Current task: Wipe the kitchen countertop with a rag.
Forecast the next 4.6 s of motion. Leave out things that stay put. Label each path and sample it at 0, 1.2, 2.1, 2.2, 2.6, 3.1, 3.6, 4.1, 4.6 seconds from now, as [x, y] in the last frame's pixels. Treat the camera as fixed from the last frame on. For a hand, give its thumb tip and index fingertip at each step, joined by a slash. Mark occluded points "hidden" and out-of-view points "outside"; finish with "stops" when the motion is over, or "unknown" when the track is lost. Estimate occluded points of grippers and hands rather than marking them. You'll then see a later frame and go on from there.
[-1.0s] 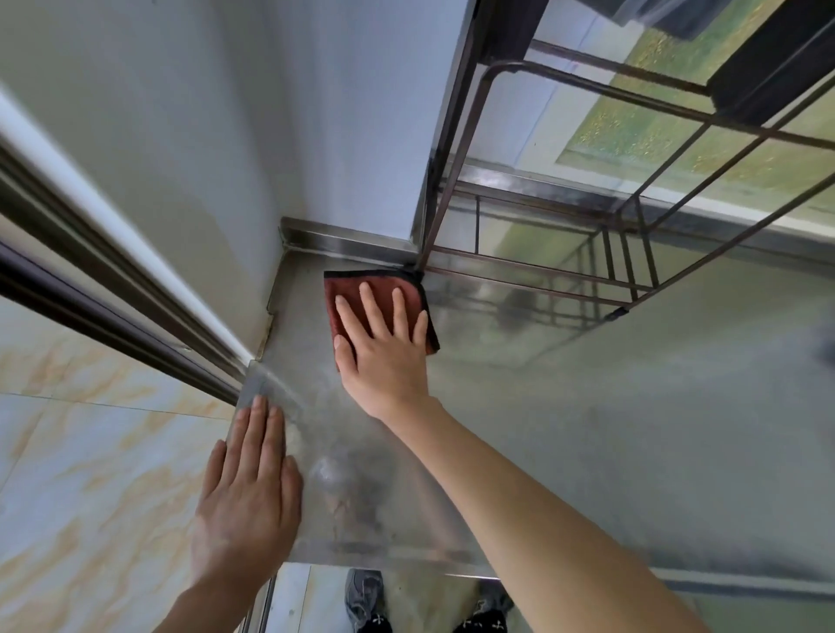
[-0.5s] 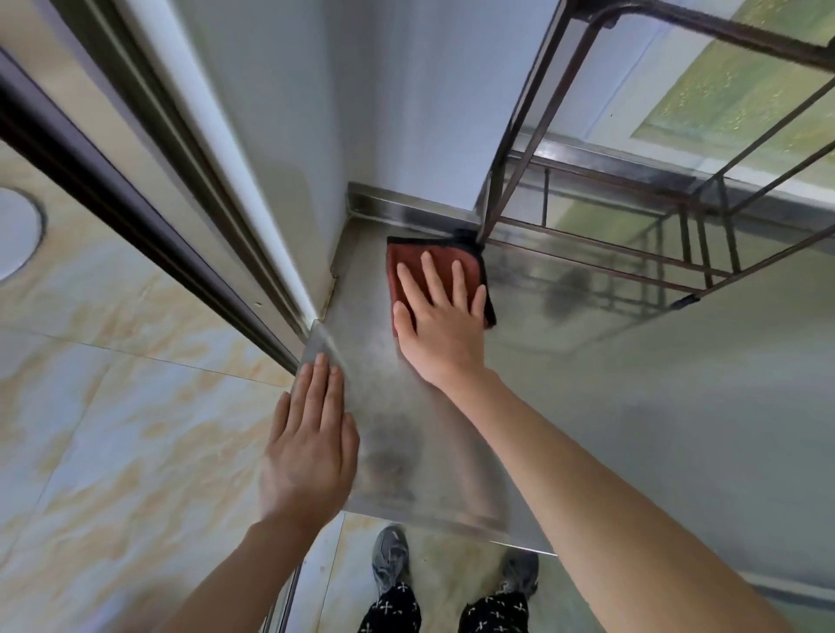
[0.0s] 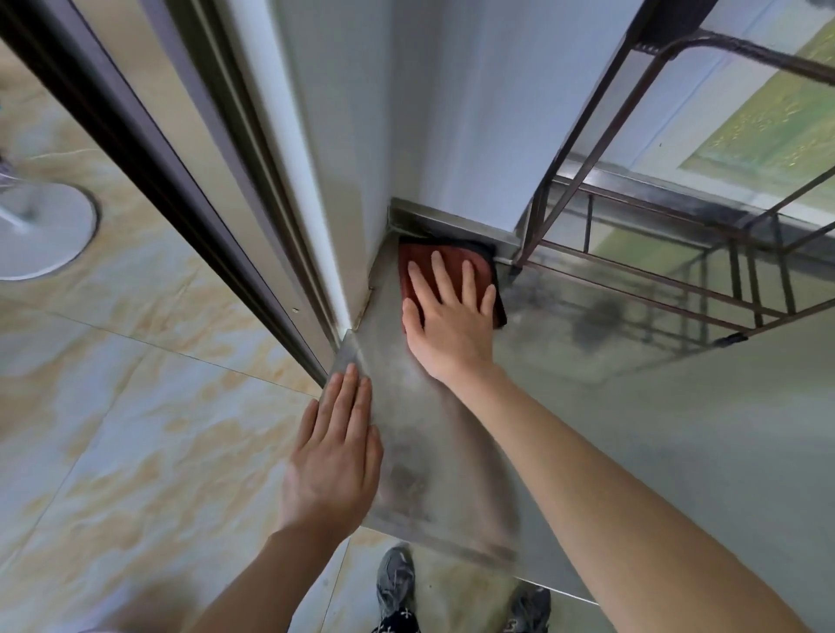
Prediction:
reddish-brown rag with black trim: [449, 281] [386, 445] [388, 498] [432, 530] [419, 480] [527, 497] [736, 586] [790, 591] outside
left hand: [372, 425]/[361, 377] [298, 486]/[302, 453] [435, 493]/[415, 436] [482, 544]/[463, 479] [467, 472]/[441, 415] [581, 504]/[545, 439] [768, 612]/[729, 531] outside outside
right hand: [409, 298]/[413, 260] [360, 506]/[347, 457] [589, 514]/[599, 476] [585, 513]/[598, 474] [645, 544]/[650, 498] outside outside outside outside

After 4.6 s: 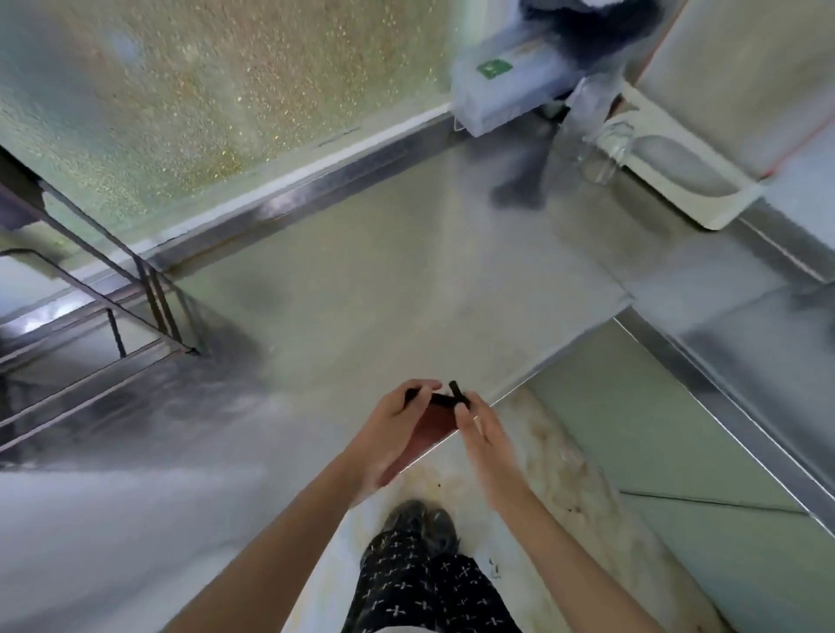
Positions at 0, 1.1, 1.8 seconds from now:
reddish-brown rag with black trim: [424, 428] outside hidden
left hand: [431, 392]/[447, 395] outside unknown
right hand: [457, 403]/[457, 386] outside unknown

